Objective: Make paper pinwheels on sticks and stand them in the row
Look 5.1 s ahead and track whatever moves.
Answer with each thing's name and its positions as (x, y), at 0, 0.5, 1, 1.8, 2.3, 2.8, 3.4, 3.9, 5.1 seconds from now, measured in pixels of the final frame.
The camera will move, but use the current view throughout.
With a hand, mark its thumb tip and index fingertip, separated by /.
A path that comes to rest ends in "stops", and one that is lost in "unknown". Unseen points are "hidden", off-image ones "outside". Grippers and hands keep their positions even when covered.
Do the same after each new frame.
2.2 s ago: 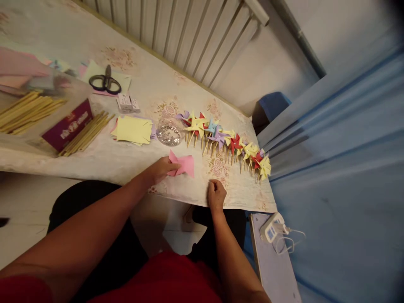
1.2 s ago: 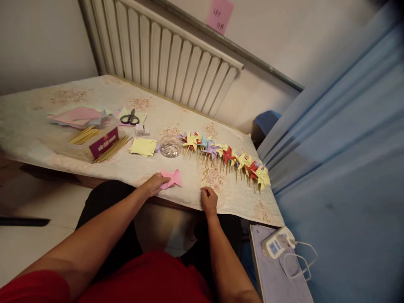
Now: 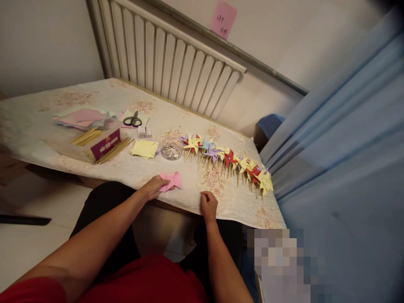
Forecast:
pink paper pinwheel: (171, 181) (171, 180) (171, 181) (187, 171) (190, 169) (191, 172) (191, 172) (188, 171) (187, 172)
left hand: (174, 182)/(174, 179) (173, 182)/(173, 179) (173, 183)/(173, 180) (188, 173)/(188, 171) (190, 171)/(190, 172) (190, 172)/(190, 174) (190, 173)/(189, 174) (189, 174)/(186, 174) (189, 173)/(185, 174)
right hand: (204, 195)/(201, 194) (204, 196)/(201, 194) (204, 195)/(201, 194) (202, 190)/(199, 190) (201, 173)/(197, 177) (197, 172)/(198, 174) (197, 173)/(198, 176) (195, 172)/(193, 173) (193, 176)/(188, 174)

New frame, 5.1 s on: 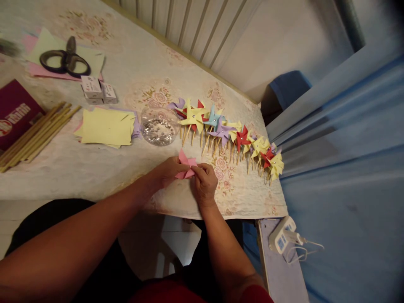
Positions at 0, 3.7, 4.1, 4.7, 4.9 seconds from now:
right hand: (197, 171)/(189, 168) (210, 185)/(206, 184) (211, 184)/(208, 184) (210, 186)/(206, 189) (210, 186)/(206, 188)

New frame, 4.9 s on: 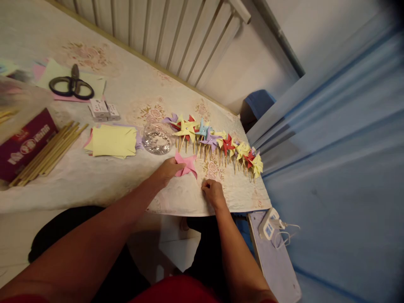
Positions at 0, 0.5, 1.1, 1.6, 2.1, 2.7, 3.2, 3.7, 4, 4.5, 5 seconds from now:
right hand: (205, 188)/(202, 189) (206, 188)/(202, 189) (197, 170)/(196, 171) (192, 169)/(190, 170) (191, 170)/(190, 171) (191, 169)/(189, 172) stops

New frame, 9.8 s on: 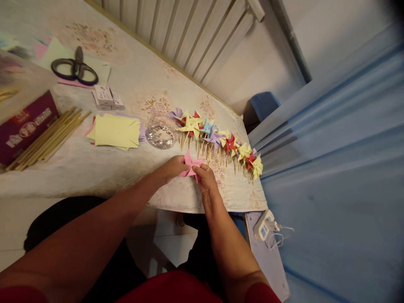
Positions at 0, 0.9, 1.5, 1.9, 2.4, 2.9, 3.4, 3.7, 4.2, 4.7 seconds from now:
pink paper pinwheel: (192, 165) (192, 164) (190, 163) (183, 166) (169, 181) (171, 179) (179, 175) (184, 175) stops
left hand: (191, 169)/(191, 168) (193, 167)/(191, 163) (192, 165)/(188, 164) (186, 168)/(178, 172) (172, 183)/(168, 183) (174, 181)/(170, 177) (184, 176)/(179, 173) (188, 177)/(184, 173) (189, 180)/(186, 176) (190, 181)/(187, 175)
right hand: (192, 167)/(194, 168) (203, 168)/(201, 171) (199, 175)/(195, 175) (199, 175)/(195, 175) (198, 174)/(195, 176) (198, 178)/(193, 178) (193, 183)/(191, 177) (192, 182)/(188, 177) stops

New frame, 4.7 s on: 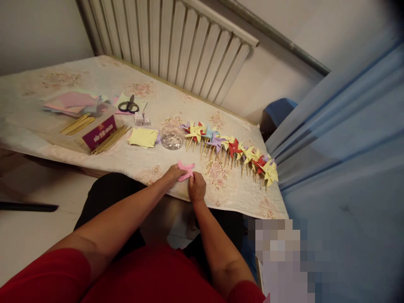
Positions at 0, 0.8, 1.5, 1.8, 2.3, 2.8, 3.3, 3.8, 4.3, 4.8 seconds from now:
pink paper pinwheel: (186, 171) (184, 168) (183, 169) (183, 169) (183, 169) (183, 169) (183, 169) (181, 161) (185, 158) (184, 158)
left hand: (188, 174)/(187, 169) (187, 171)/(184, 168) (187, 170)/(184, 168) (187, 170)/(184, 167) (187, 171)/(184, 167) (186, 171)/(184, 167) (185, 170)/(184, 167) (184, 162)/(184, 161) stops

